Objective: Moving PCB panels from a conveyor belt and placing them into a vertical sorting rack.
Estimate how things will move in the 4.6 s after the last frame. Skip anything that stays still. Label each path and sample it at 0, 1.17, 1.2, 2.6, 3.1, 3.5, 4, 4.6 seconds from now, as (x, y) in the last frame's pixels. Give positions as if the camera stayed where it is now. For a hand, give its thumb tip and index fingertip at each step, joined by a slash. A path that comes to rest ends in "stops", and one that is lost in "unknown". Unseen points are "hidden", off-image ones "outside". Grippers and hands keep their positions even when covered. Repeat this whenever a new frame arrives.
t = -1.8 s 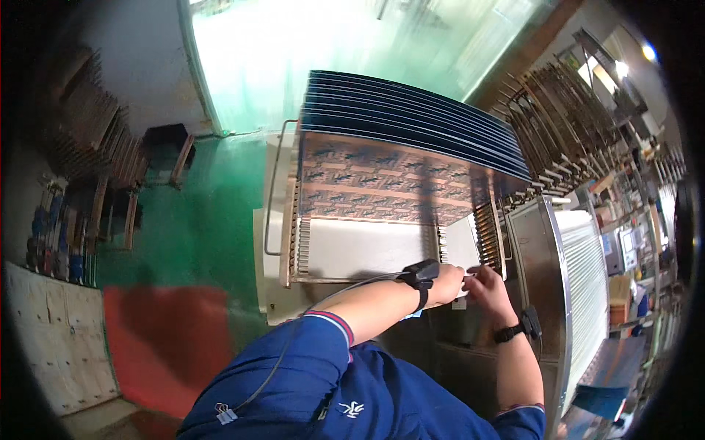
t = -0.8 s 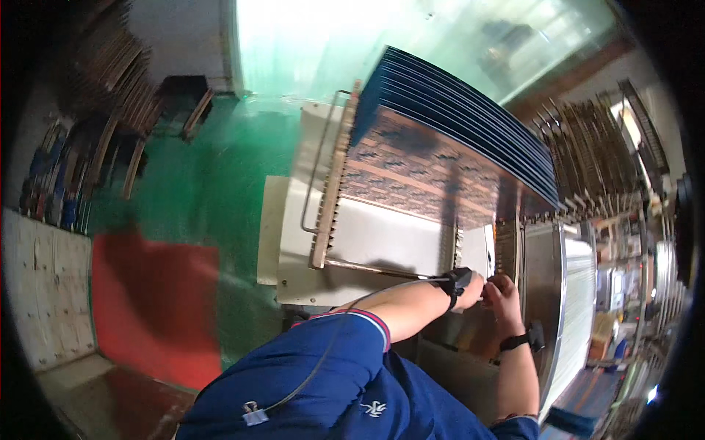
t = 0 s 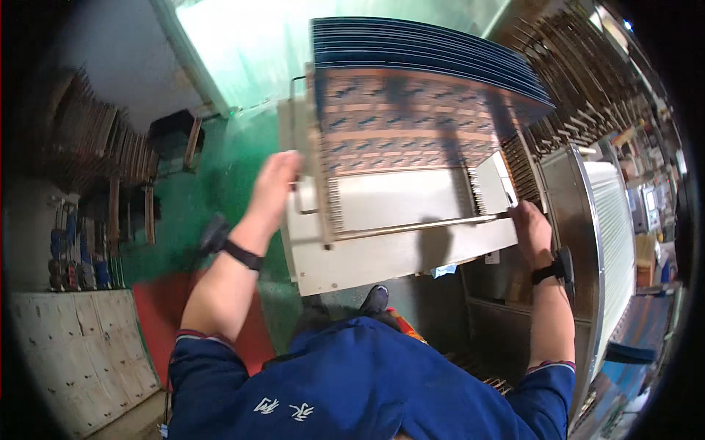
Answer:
left hand: (290, 153)/(293, 156) (334, 193)/(334, 185) (334, 193)/(335, 185) (344, 209)/(345, 202) (345, 212)/(346, 205) (343, 206)/(346, 200) (349, 217)/(350, 215) (296, 222)/(307, 223)
right hand: (515, 213)/(521, 215) (454, 234)/(455, 234) (454, 235)/(455, 235) unknown

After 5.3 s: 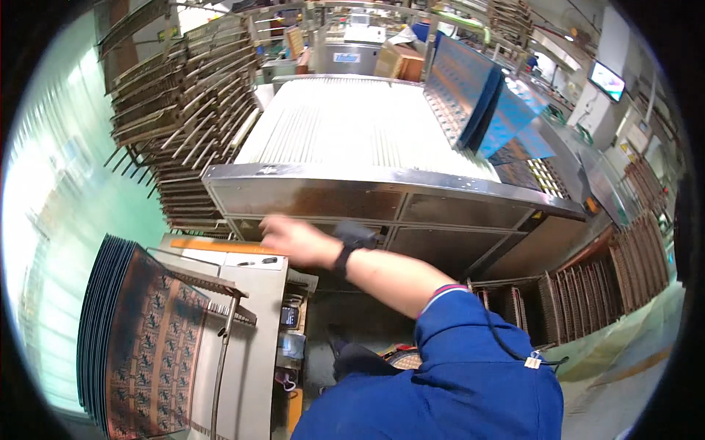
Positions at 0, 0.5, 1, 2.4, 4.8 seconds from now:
copper and blue PCB panel: (460, 90) (460, 86) (459, 88) hidden (89, 361)
left hand: outside (146, 438)/(134, 433) (182, 364)/(175, 360) (181, 354)/(183, 354) unknown
right hand: (269, 239)/(269, 225) (461, 115)/(482, 108) (460, 107)/(481, 101) unknown

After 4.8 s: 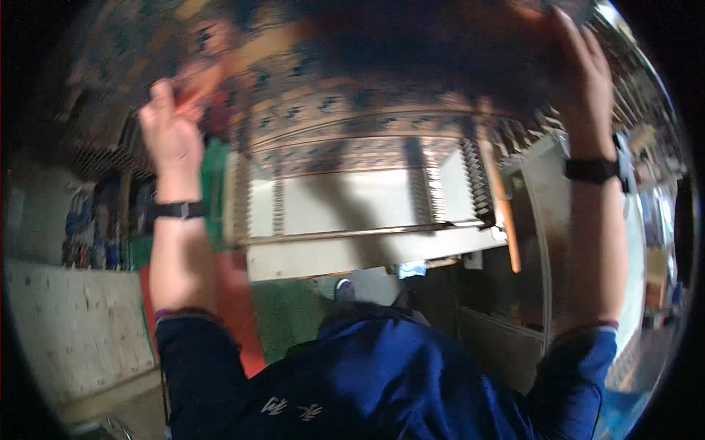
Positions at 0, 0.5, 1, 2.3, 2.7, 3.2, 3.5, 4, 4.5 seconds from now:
copper and blue PCB panel: (352, 55) (355, 61) (351, 51) (304, 73) (347, 67) (338, 83) (335, 80) (350, 78) (358, 53)
left hand: (153, 91)/(162, 96) (159, 94)/(166, 102) (87, 92)/(105, 75) (130, 120)/(138, 103) (127, 107)/(139, 99) (157, 95)/(162, 95) (152, 115)/(158, 111) (158, 116)/(161, 113) (99, 81)/(85, 71)
right hand: (561, 25)/(550, 9) (532, 37)/(520, 29) (600, 44)/(582, 15) (532, 101)/(529, 86) (493, 117)/(494, 114) (494, 131)/(498, 126) (494, 132)/(496, 136) (477, 136)/(480, 139) (497, 162)/(500, 145)

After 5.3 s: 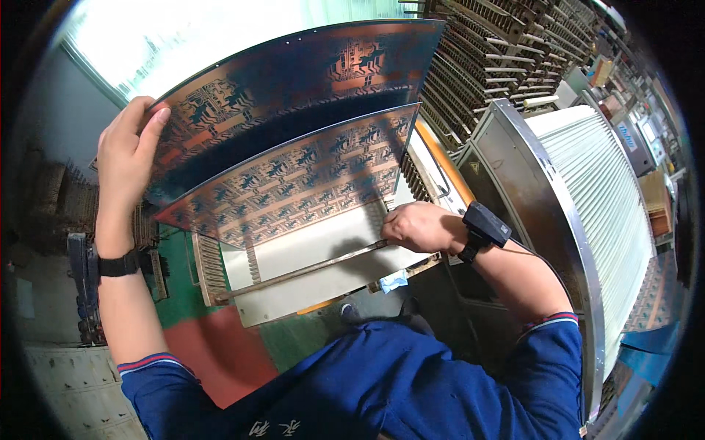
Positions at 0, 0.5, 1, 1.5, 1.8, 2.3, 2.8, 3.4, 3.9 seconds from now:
copper and blue PCB panel: (295, 93) (269, 101) (284, 106) (294, 176) (306, 174) stops
left hand: (164, 111)/(153, 104) (165, 113)/(155, 109) (158, 126)/(150, 121) (191, 175)/(184, 150) (305, 253)/(305, 229) (384, 250)/(374, 235) (364, 238)/(354, 233) (347, 239)/(338, 234) (363, 243)/(349, 231)
right hand: (394, 240)/(396, 238) (382, 233)/(396, 237) (389, 241)/(398, 235) (389, 246)/(398, 236) (386, 244)/(399, 236) (363, 430)/(389, 428) (622, 297)/(647, 292) unknown

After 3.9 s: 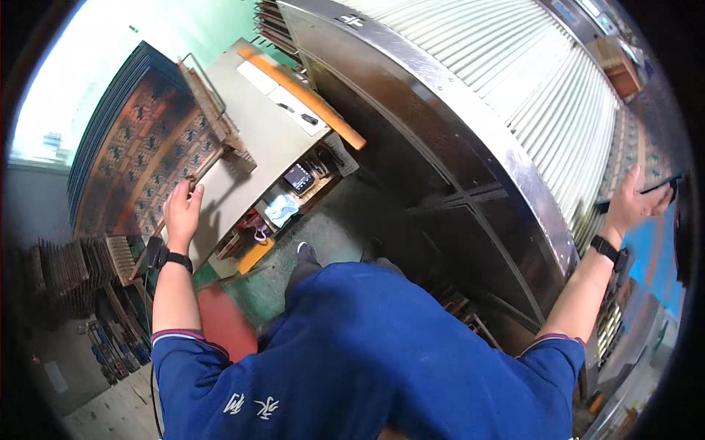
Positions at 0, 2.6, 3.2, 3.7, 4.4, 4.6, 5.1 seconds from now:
copper and blue PCB panel: (644, 148) hidden (172, 102) (82, 170) (102, 147) (105, 145) (104, 161)
left hand: (199, 187)/(191, 182) (140, 151)/(140, 137) unknown

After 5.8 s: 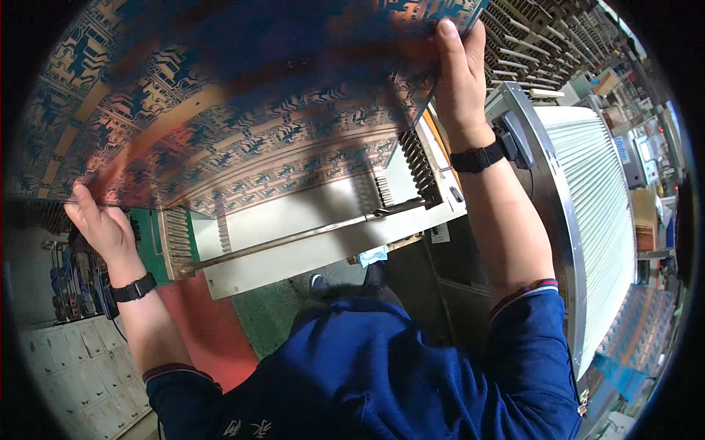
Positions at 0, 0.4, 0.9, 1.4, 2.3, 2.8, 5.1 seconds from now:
copper and blue PCB panel: (259, 88) (261, 99) (252, 100) (275, 142) stops
left hand: (76, 188)/(84, 189) (76, 185)/(76, 182) (88, 188)/(83, 186) (110, 230)/(97, 212) (272, 207)/(261, 208) (277, 211)/(270, 207) (277, 211)/(270, 207)
right hand: (444, 26)/(433, 19) (463, 29)/(466, 10) (467, 57)/(460, 50) (486, 105)/(476, 77) (384, 189)/(380, 176) (358, 159)/(353, 155) (360, 173)/(361, 175)

